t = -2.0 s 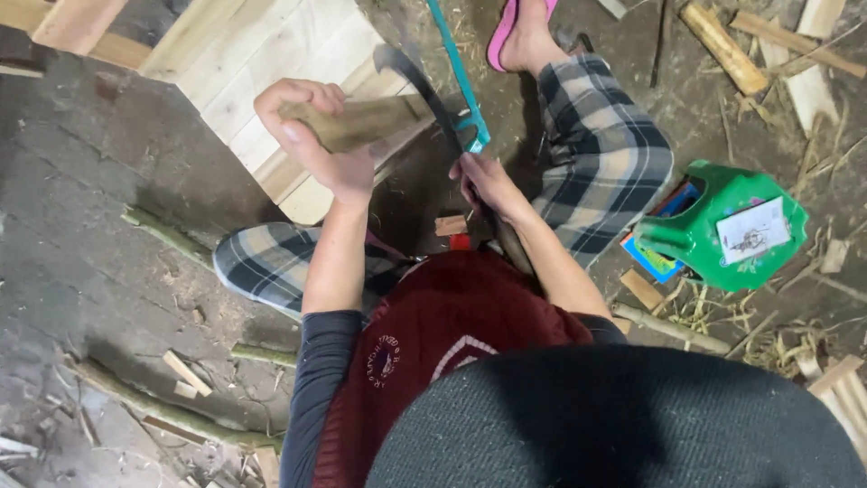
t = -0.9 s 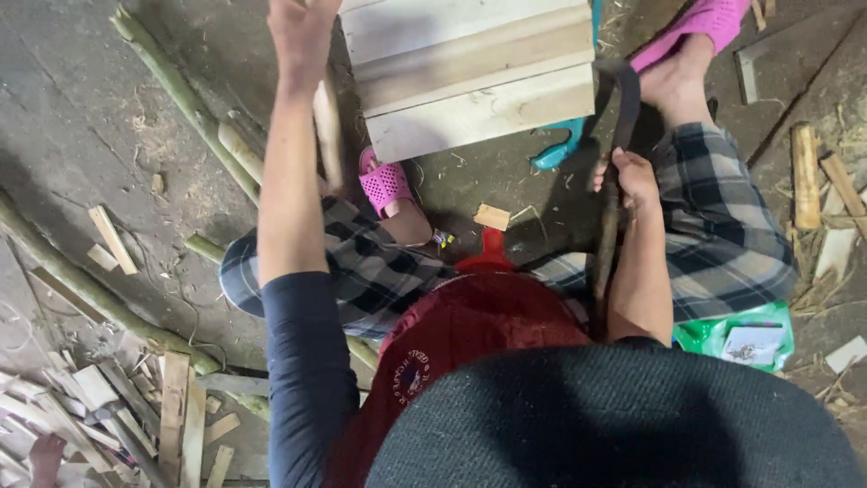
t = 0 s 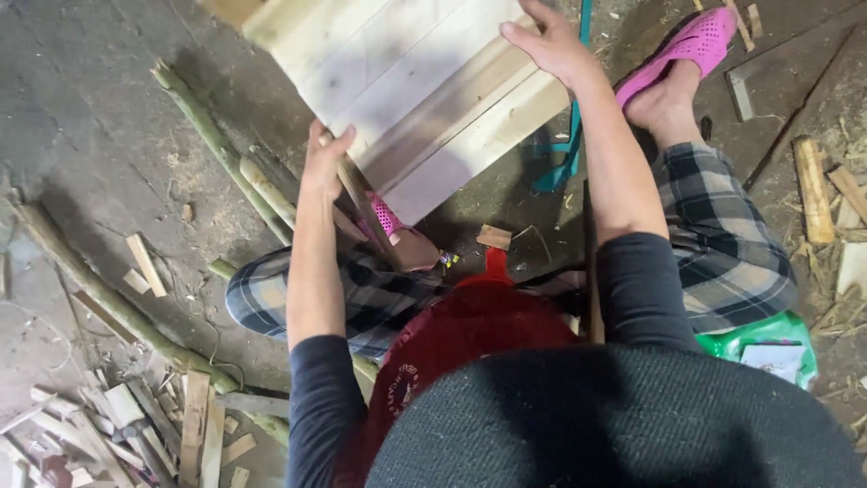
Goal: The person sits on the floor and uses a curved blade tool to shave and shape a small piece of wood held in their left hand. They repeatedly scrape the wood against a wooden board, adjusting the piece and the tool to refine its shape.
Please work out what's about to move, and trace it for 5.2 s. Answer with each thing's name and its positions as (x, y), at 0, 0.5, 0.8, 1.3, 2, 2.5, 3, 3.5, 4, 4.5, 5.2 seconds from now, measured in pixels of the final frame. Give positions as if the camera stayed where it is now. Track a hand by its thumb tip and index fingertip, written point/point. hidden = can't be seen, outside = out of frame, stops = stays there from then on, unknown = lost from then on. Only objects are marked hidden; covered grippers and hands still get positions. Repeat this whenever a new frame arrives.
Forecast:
short wooden slat: (360, 197) (345, 224) (422, 216) (639, 80) (649, 40) (677, 26) (679, 31) (661, 36) (639, 31) (648, 32) (649, 27)
curved billhook knife: (589, 224) (589, 224) (604, 207) (675, 165) (634, 105) (629, 113) (640, 106) (626, 111) (628, 105) (631, 111) (625, 113)
left hand: (357, 129)/(321, 119) (312, 169)/(276, 145) (376, 174)/(365, 122) (622, 30)/outside outside/(617, 3) outside outside outside outside outside outside
right hand: (505, 31)/outside (688, 53)/(635, 57) (577, 179)/(580, 190) (595, 182)/(613, 167) (562, 159)/(564, 140) (558, 157)/(564, 136) (564, 153)/(571, 133) (558, 155)/(561, 139) (558, 155)/(565, 132) (557, 150)/(563, 143) (554, 150)/(562, 140)

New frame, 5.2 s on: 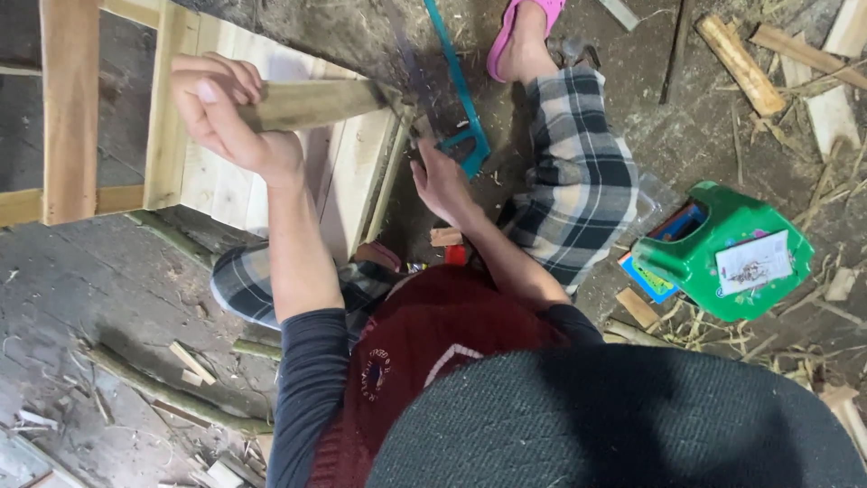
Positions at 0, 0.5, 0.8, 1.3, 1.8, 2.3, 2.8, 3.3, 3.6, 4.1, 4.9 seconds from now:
short wooden slat: (312, 104) (297, 119) (303, 118) (298, 119) (303, 120) (278, 117) (306, 131) (307, 135) (295, 140) (298, 125) (186, 155)
curved billhook knife: (410, 133) (401, 128) (407, 136) (403, 143) (408, 129) (406, 127) (410, 138) (409, 127) (397, 146) (397, 141) (421, 136)
left hand: (214, 88)/(238, 105) (197, 103)/(224, 118) (210, 108)/(235, 123) (200, 114)/(226, 126) (205, 118)/(231, 129) (175, 107)/(190, 94) (223, 134)/(240, 114) (222, 135)/(241, 120) (220, 133)/(240, 118) (211, 118)/(230, 101) (86, 192)/(100, 173)
right hand: (414, 166)/(419, 153) (412, 169)/(420, 177) (409, 172)/(416, 178) (410, 170)/(417, 159) (412, 166)/(416, 161) (412, 166)/(422, 169) (409, 174)/(416, 168) (419, 164)/(425, 164) (406, 175)/(417, 178) (407, 171)/(414, 171) (421, 166)/(425, 177)

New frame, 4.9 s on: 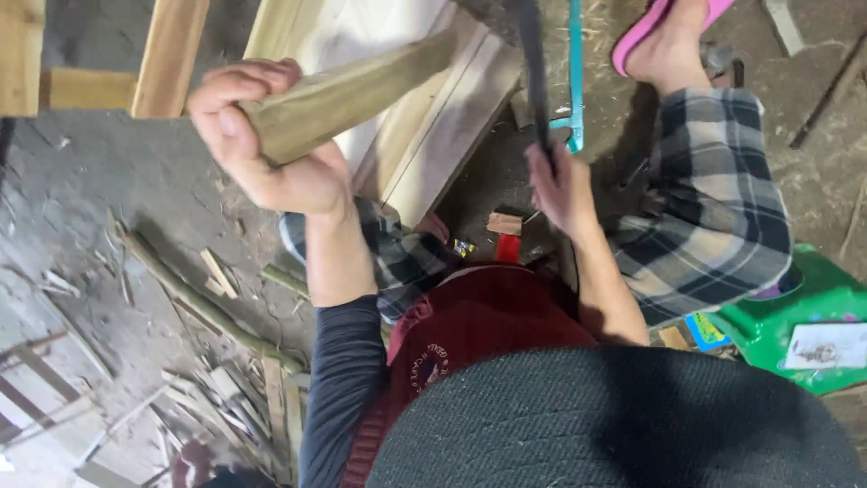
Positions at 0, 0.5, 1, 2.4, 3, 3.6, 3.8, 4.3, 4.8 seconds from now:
short wooden slat: (345, 98) (230, 141) (215, 135) (198, 185) (156, 226) (146, 251) (143, 255) (116, 266) (113, 283)
curved billhook knife: (539, 115) (525, 175) (496, 177) (491, 154) (491, 154) (475, 155) (472, 157) (402, 175) (402, 175)
wooden plank chair: (359, 54) (359, 54) (359, 54) (359, 54) (359, 54) (359, 54) (359, 54) (359, 54) (267, 123)
left hand: (233, 118)/(251, 98) (97, 181)/(112, 163) (97, 168)/(114, 152) (106, 228)/(114, 211) (89, 278)/(94, 265) (96, 301)/(100, 287) (96, 298)/(102, 284) (86, 315)/(92, 297) (87, 336)/(95, 321)
right hand: (535, 152)/(533, 163) (531, 213)/(522, 223) (507, 209)/(502, 219) (511, 147)/(521, 156) (518, 31)/(535, 10) (480, 189)/(477, 205) (478, 190)/(477, 208) (293, 155)/(291, 119) (280, 176)/(266, 145)

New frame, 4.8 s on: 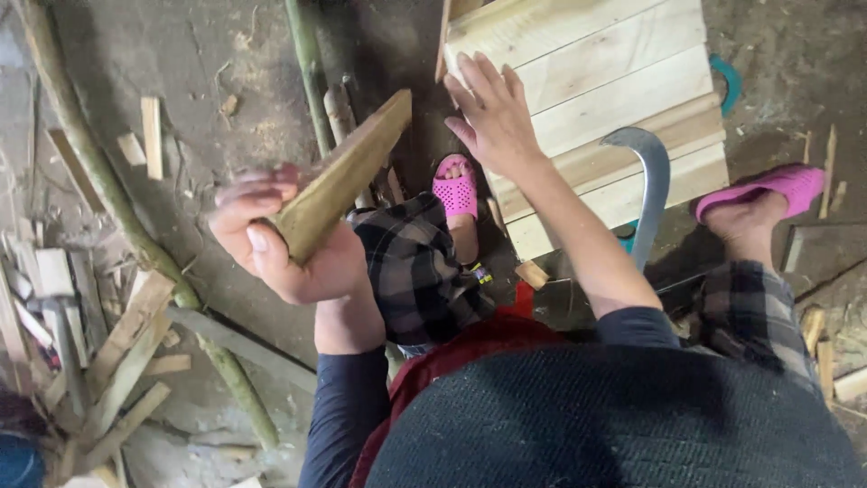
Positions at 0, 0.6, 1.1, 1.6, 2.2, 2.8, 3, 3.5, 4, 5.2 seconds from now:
short wooden slat: (345, 174) (393, 177) (462, 168) (817, 240) outside outside outside outside outside outside
curved billhook knife: (650, 224) (650, 224) (650, 224) (689, 268) (764, 301) (744, 255) (733, 253) (719, 235) (733, 226) (728, 228)
wooden plank chair: (583, 95) (559, 91) (600, 57) stops
left hand: (258, 231)/(275, 212) (300, 209)/(318, 194) (367, 190)/(384, 174) (779, 217)/(777, 204) outside outside outside outside outside outside
right hand: (443, 122)/(447, 78) (583, 37)/outside (699, 167)/(731, 147) (649, 286)/(634, 272) (710, 303)/(705, 284) (689, 277)/(695, 264) (682, 274)/(688, 263) (682, 262)/(680, 251) (698, 257)/(698, 250) (699, 242)/(666, 243)

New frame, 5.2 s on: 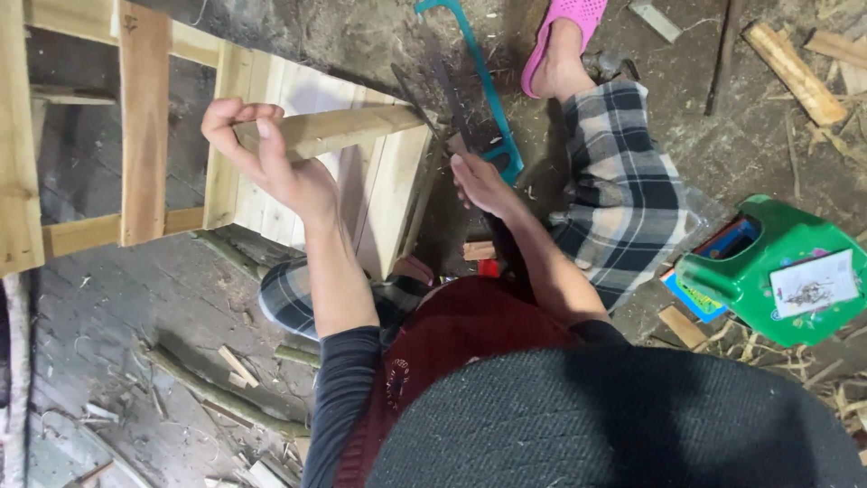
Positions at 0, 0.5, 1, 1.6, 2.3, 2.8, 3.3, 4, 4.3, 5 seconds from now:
short wooden slat: (332, 129) (360, 145) (345, 146) (354, 155) (355, 146) (362, 156) (327, 168) (361, 173) (360, 166) (369, 173)
curved billhook knife: (440, 140) (439, 177) (444, 163) (399, 177) (402, 174) (403, 173) (458, 123) (402, 200) (392, 194) (408, 201)
left hand: (258, 121)/(232, 104) (267, 170)/(274, 164) (263, 162)/(258, 144) (256, 187)/(267, 159) (262, 169)/(268, 141) (258, 177)/(268, 154) (180, 241)/(192, 209) (262, 177)/(291, 167) (260, 184)/(290, 171) (272, 188)/(303, 180)
right hand: (454, 158)/(451, 174) (434, 178)/(431, 206) (444, 165)/(440, 193) (430, 213)/(425, 219) (435, 199)/(435, 223) (437, 201)/(437, 219) (468, 151)/(462, 174) (433, 219)/(434, 249) (437, 218)/(439, 243) (439, 223)/(438, 242)

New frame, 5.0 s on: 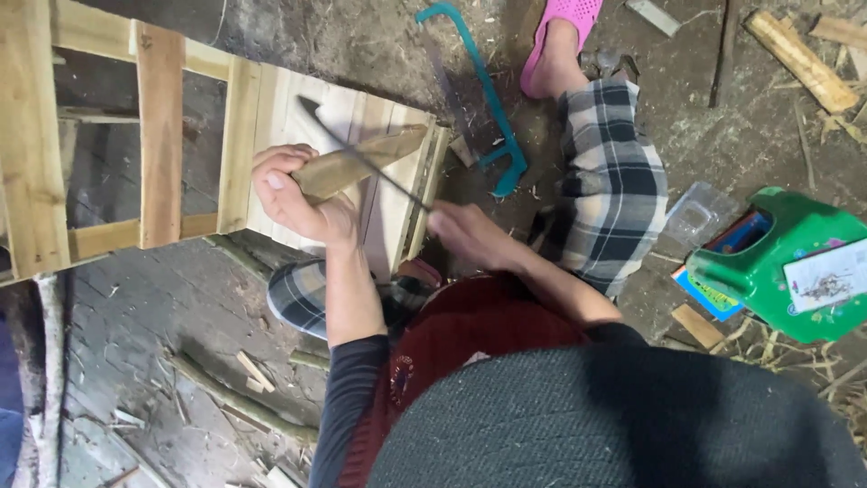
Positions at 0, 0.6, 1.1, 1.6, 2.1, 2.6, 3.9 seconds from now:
short wooden slat: (358, 160) (352, 157) (350, 162) (353, 163) (349, 165) (339, 160) (357, 169)
curved billhook knife: (402, 191) (395, 192) (410, 184) (430, 201) (400, 206) (414, 169) (395, 206)
left hand: (265, 174)/(296, 167) (255, 187)/(286, 174) (253, 193)/(280, 181) (255, 192)/(280, 180) (247, 200)/(275, 188) (234, 190)/(256, 173) (250, 209)/(277, 191)

